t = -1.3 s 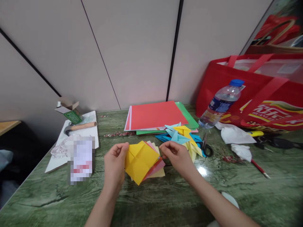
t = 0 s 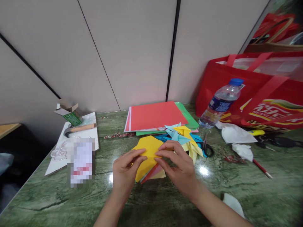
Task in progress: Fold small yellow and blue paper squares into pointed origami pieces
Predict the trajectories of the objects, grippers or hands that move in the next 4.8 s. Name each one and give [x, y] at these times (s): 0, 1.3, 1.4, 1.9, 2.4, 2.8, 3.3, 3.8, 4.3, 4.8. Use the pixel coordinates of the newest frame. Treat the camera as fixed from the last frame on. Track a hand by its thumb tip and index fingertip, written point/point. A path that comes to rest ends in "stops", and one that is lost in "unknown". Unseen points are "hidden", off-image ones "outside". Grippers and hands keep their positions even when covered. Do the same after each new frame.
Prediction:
partly folded yellow origami paper: [150, 146] [153, 142] [154, 142] stops
left hand: [145, 157]/[146, 151] [146, 158]/[149, 154] [147, 159]/[150, 155] [150, 156]/[151, 149] [148, 154]/[146, 142] [148, 155]/[145, 144] [148, 154]/[148, 147] [149, 155]/[149, 147] [148, 153]/[148, 145] [153, 158]/[148, 145]
right hand: [158, 156]/[156, 155] [160, 150]/[163, 153] [159, 150]/[162, 153] [159, 150]/[164, 154] [160, 150]/[163, 154] [159, 150]/[163, 155] [158, 150]/[163, 155] [159, 149]/[167, 149] [157, 155]/[161, 150] [156, 153]/[162, 149]

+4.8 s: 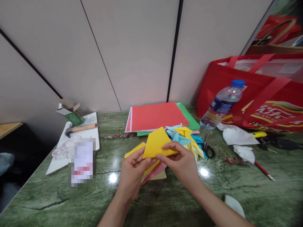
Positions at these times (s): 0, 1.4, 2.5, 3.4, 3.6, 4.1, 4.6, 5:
partly folded yellow origami paper: [157, 143] [156, 144] [155, 145] [152, 144] [153, 145] [156, 152] [155, 175] [152, 170]
left hand: [155, 159]/[149, 145] [153, 157]/[149, 147] [152, 157]/[150, 147] [151, 157]/[148, 147] [151, 156]/[148, 147] [150, 161]/[150, 151] [149, 159]/[142, 144] [148, 156]/[145, 153]
right hand: [158, 154]/[163, 150] [158, 155]/[168, 137] [156, 158]/[154, 150] [162, 142]/[156, 152] [167, 140]/[155, 150] [175, 134]/[163, 141] [156, 158]/[155, 152] [155, 158]/[153, 153]

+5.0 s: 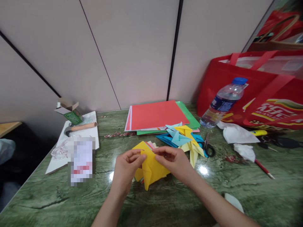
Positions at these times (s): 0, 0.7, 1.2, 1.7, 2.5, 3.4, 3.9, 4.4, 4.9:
partly folded yellow origami paper: [152, 169] [157, 174] [158, 179] [158, 177] [154, 172] [152, 173] [153, 175] stops
left hand: [148, 155]/[144, 153] [157, 163]/[154, 177] [160, 165]/[153, 177] [159, 161]/[150, 174] [152, 157]/[150, 167] [152, 155]/[153, 162] [155, 158]/[154, 163] [155, 158]/[153, 165] [155, 159]/[150, 166]
right hand: [155, 157]/[152, 152] [154, 159]/[153, 157] [155, 159]/[158, 163] [157, 153]/[157, 158] [157, 155]/[157, 154] [154, 161]/[149, 156] stops

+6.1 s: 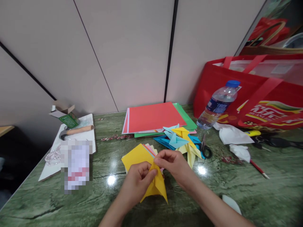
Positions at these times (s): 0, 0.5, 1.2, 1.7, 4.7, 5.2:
partly folded yellow origami paper: [156, 183] [154, 181] [155, 181] [158, 189] [150, 170] [152, 171]
left hand: [158, 170]/[155, 180] [156, 166]/[148, 175] [156, 166]/[146, 176] [151, 159]/[144, 175] [149, 156]/[150, 150] [150, 158]/[151, 148]
right hand: [153, 159]/[156, 163] [151, 158]/[154, 163] [151, 160]/[154, 164] [148, 171]/[156, 177] [172, 148]/[167, 148] [152, 161]/[150, 156]

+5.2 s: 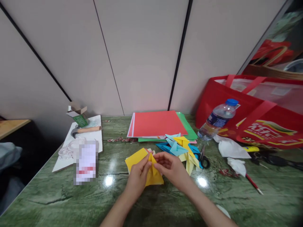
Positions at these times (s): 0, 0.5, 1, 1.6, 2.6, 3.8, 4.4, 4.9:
partly folded yellow origami paper: [153, 173] [150, 168] [153, 170] [151, 174] [153, 174] [155, 182] [158, 186] [157, 184]
left hand: [153, 161]/[154, 152] [151, 163]/[151, 156] [152, 158]/[153, 153] [150, 158]/[150, 154] [153, 165]/[150, 165] [157, 169]/[151, 178] [164, 175]/[151, 184] [163, 173]/[155, 182]
right hand: [154, 164]/[153, 159] [153, 164]/[151, 162] [154, 162]/[156, 162] [153, 165]/[156, 163] [155, 165]/[155, 161] [154, 169]/[156, 163] [154, 164]/[154, 169] [154, 166]/[155, 164]

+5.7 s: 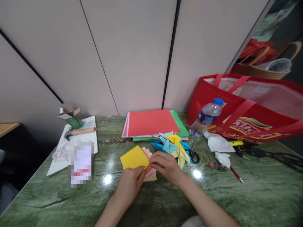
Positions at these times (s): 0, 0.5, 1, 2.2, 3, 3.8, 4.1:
partly folded yellow origami paper: [146, 168] [146, 172] [144, 178] [147, 182] [148, 177] [149, 179] [150, 185]
left hand: [146, 171]/[148, 176] [144, 174]/[144, 183] [146, 175]/[140, 186] [152, 173]/[149, 185] [150, 166]/[143, 175] [153, 170]/[149, 179] [153, 172]/[142, 180]
right hand: [150, 164]/[148, 167] [149, 167]/[150, 171] [150, 169]/[149, 170] [152, 169]/[150, 165] [151, 156]/[152, 159] [149, 161]/[149, 160] [148, 161]/[151, 161]

